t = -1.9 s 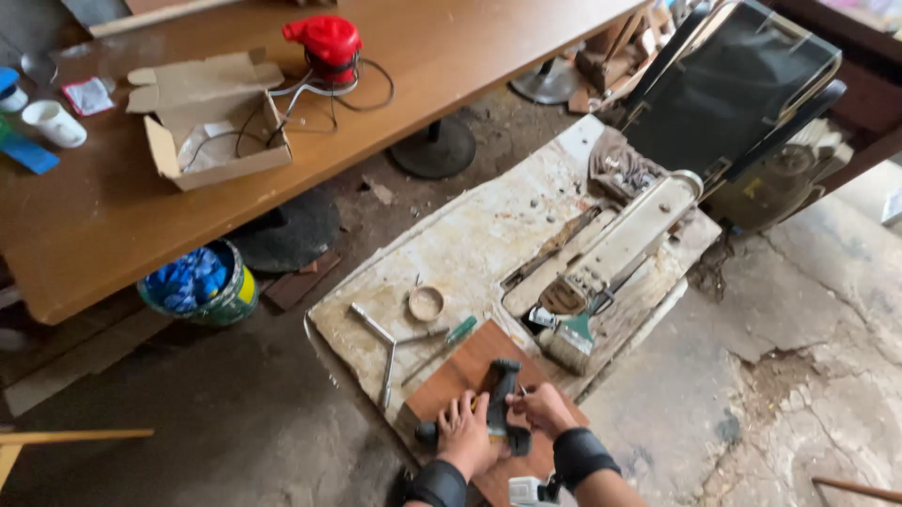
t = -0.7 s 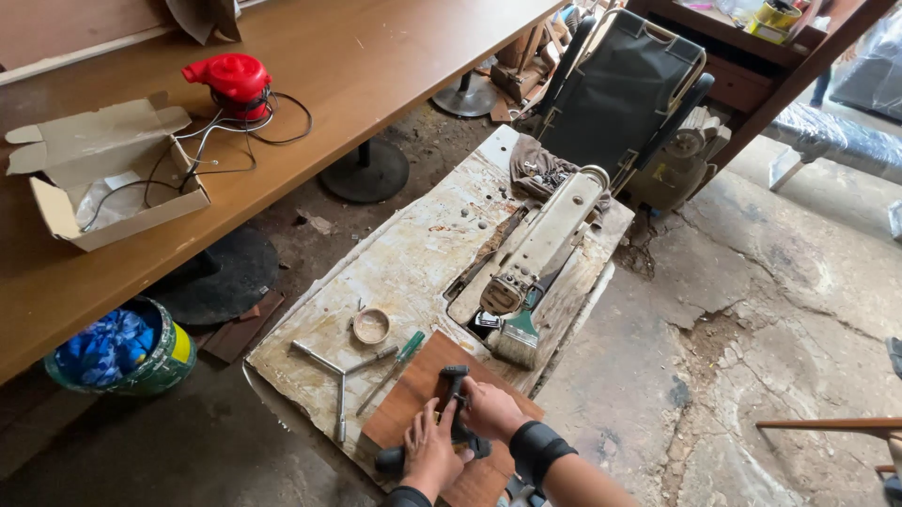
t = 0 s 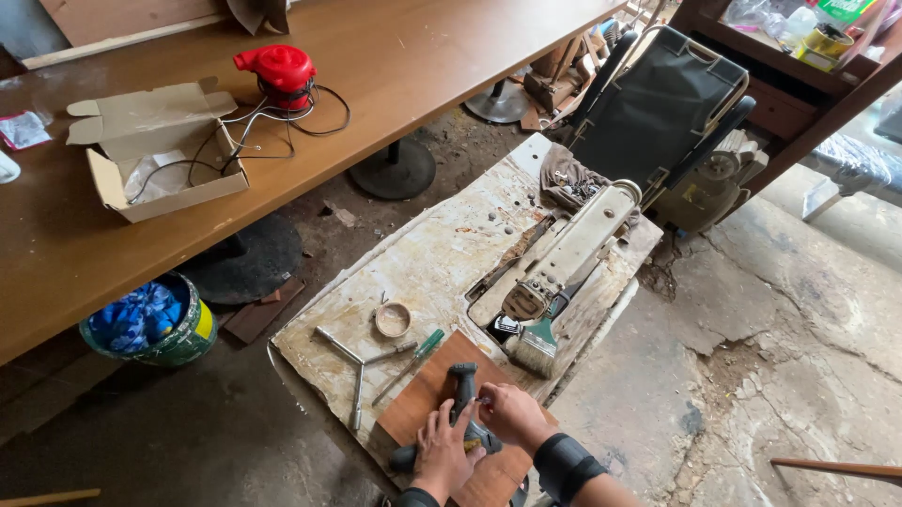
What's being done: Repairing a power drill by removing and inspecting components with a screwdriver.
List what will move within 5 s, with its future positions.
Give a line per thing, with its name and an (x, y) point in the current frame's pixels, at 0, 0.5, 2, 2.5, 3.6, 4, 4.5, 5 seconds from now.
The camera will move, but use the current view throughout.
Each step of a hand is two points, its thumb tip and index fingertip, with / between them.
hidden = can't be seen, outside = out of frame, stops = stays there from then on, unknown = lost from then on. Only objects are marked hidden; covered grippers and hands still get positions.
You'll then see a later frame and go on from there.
dark grey cordless drill: (457, 427) (456, 422) (469, 402) stops
small red-handled screwdriver: (483, 403) (483, 401) (502, 380) (499, 379) (495, 370) (496, 370) (490, 371) (490, 376)
left hand: (483, 451)/(473, 398) (484, 449)/(471, 392) (489, 434)/(483, 378) (490, 433)/(481, 377) (493, 430)/(469, 369) stops
right hand: (481, 405)/(486, 401) (483, 409)/(485, 397) (501, 387)/(500, 374) (496, 384)/(495, 372) (487, 373)/(499, 359) (492, 371)/(501, 360) (486, 376)/(505, 368) (488, 382)/(504, 374)

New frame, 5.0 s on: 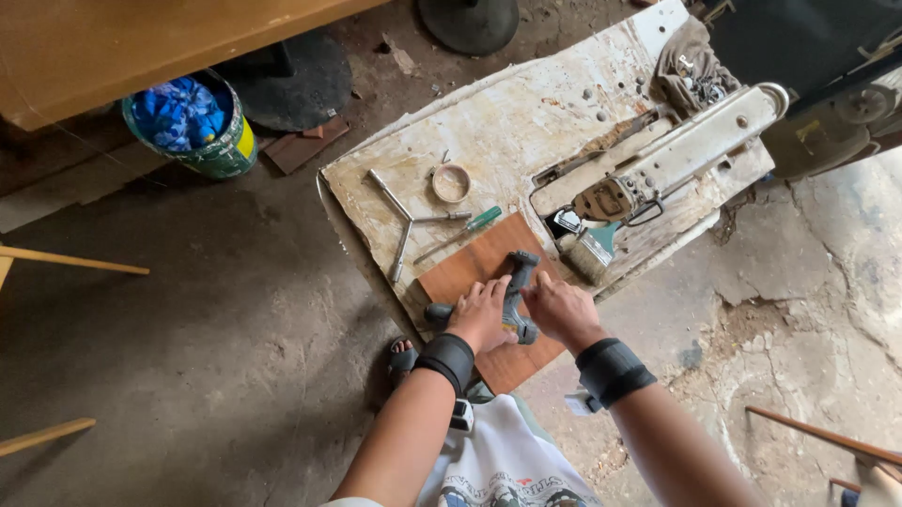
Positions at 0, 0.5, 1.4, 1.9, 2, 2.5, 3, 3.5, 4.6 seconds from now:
right hand: (523, 295)/(541, 292) (523, 295)/(537, 285) (530, 295)/(530, 284) (533, 293)/(530, 282) (532, 294)/(531, 285) (531, 296)/(518, 284) (523, 295)/(529, 273) (519, 293)/(527, 279) (528, 292)/(530, 284)

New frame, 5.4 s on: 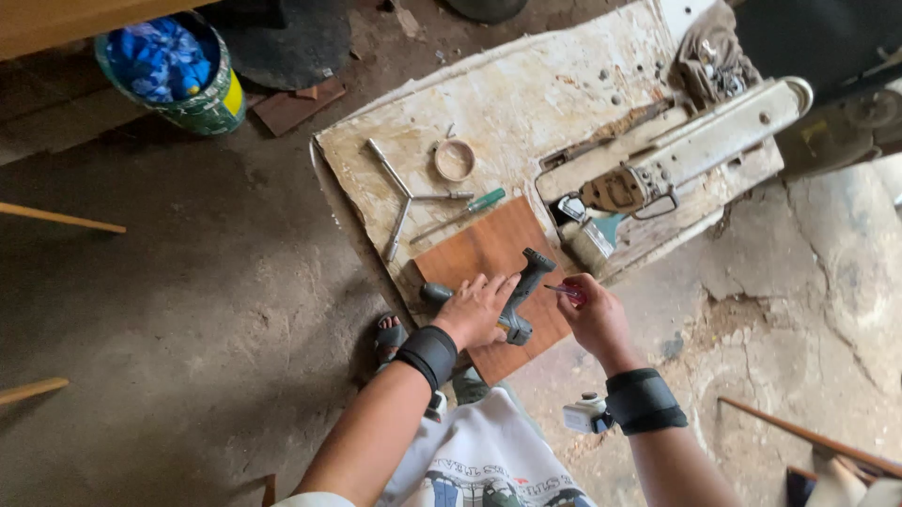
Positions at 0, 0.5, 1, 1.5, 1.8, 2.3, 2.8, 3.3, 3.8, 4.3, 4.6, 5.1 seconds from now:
small red-handled screwdriver: (568, 293) (567, 317) (592, 330) (557, 333) (548, 324) (546, 327) (545, 328) (533, 322) (528, 321) (542, 321) (539, 322) (540, 329)
left hand: (501, 338)/(515, 273) (522, 317)/(522, 298) (525, 331)/(528, 294) (525, 329)/(519, 310) (524, 326)/(520, 305) (527, 324)/(522, 302) (524, 322)/(522, 299) (524, 322)/(520, 304) (520, 327)/(521, 304) stops
right hand: (558, 295)/(566, 284) (564, 321)/(569, 309) (583, 327)/(594, 324) (550, 336)/(556, 321) (544, 329)/(546, 318) (543, 332)/(543, 320) (544, 330)/(545, 319) (533, 325)/(548, 324) (531, 319)/(547, 320) (538, 326)/(550, 316) (538, 321)/(552, 324) (530, 329)/(553, 320)

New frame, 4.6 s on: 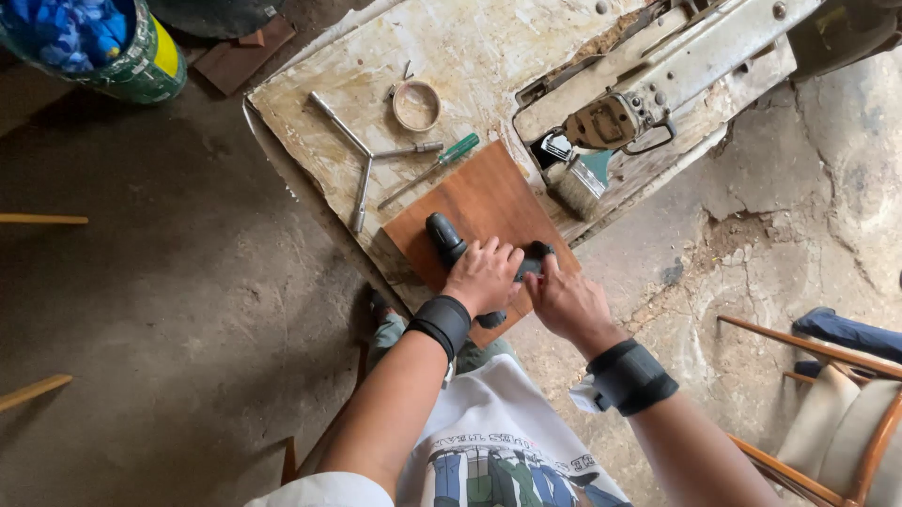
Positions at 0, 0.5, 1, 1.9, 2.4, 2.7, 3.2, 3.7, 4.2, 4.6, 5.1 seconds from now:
small red-handled screwdriver: (534, 279) (535, 288) (532, 284) (551, 273) (540, 265) (538, 265) (533, 266) (535, 268) (527, 264) (536, 259) (527, 264)
left hand: (517, 286)/(514, 262) (518, 287)/(514, 262) (517, 287)/(512, 262) (522, 281)/(513, 256) (517, 266)/(504, 241) stops
right hand: (533, 279)/(548, 280) (525, 289)/(548, 277) (530, 286)/(549, 272) (539, 272)/(554, 273) (534, 270)/(537, 255) (533, 270)/(535, 255) (532, 272)/(525, 256) (533, 273)/(527, 256) (535, 273)/(518, 260) (527, 262)/(538, 252) (531, 271)/(530, 258)

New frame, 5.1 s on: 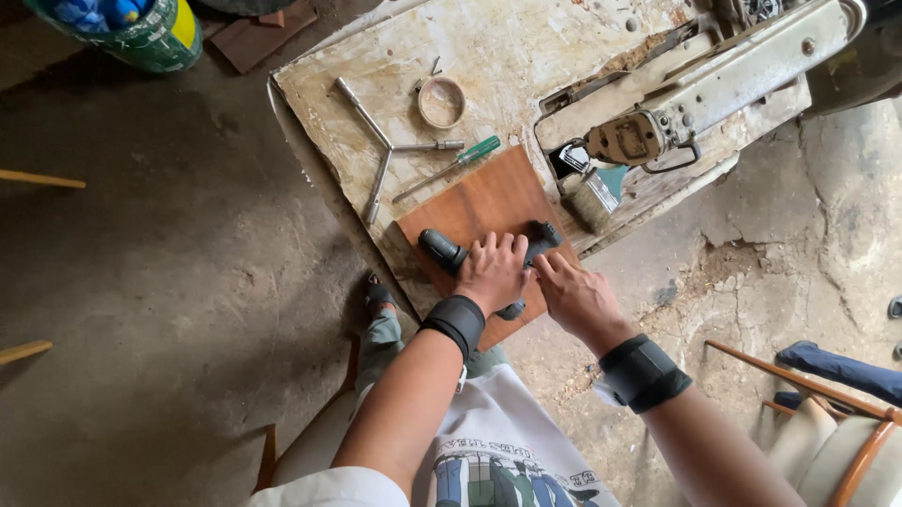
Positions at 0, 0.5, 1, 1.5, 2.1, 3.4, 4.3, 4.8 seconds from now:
small red-handled screwdriver: (537, 273) (545, 272) (533, 265) (542, 275) (549, 272) (553, 278) (545, 275) (558, 278)
right hand: (540, 280)/(540, 268) (536, 273)/(554, 253) (539, 282)/(530, 271) (532, 278)/(546, 267) (543, 280)/(546, 265) (548, 287)/(554, 276) (540, 282)/(544, 264) (551, 286)/(559, 271)

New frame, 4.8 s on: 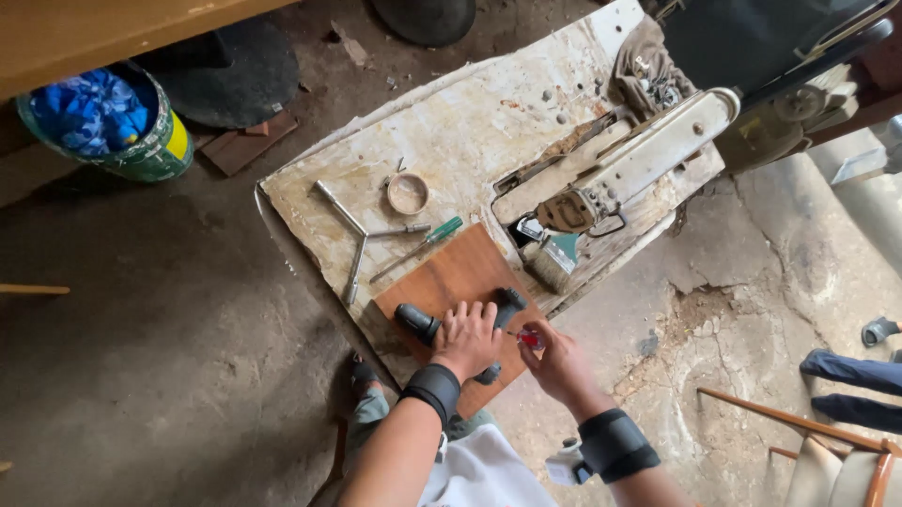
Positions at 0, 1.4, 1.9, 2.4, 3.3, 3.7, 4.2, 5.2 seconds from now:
small red-handled screwdriver: (527, 338) (506, 337) (506, 336) (511, 337) (521, 340) (516, 337) stops
right hand: (521, 346)/(527, 331) (503, 346)/(511, 339) (502, 343)/(507, 331) (511, 343)/(521, 339) (511, 344)/(519, 339) (516, 342)/(522, 330) (508, 331)/(526, 322) (514, 331)/(527, 333)

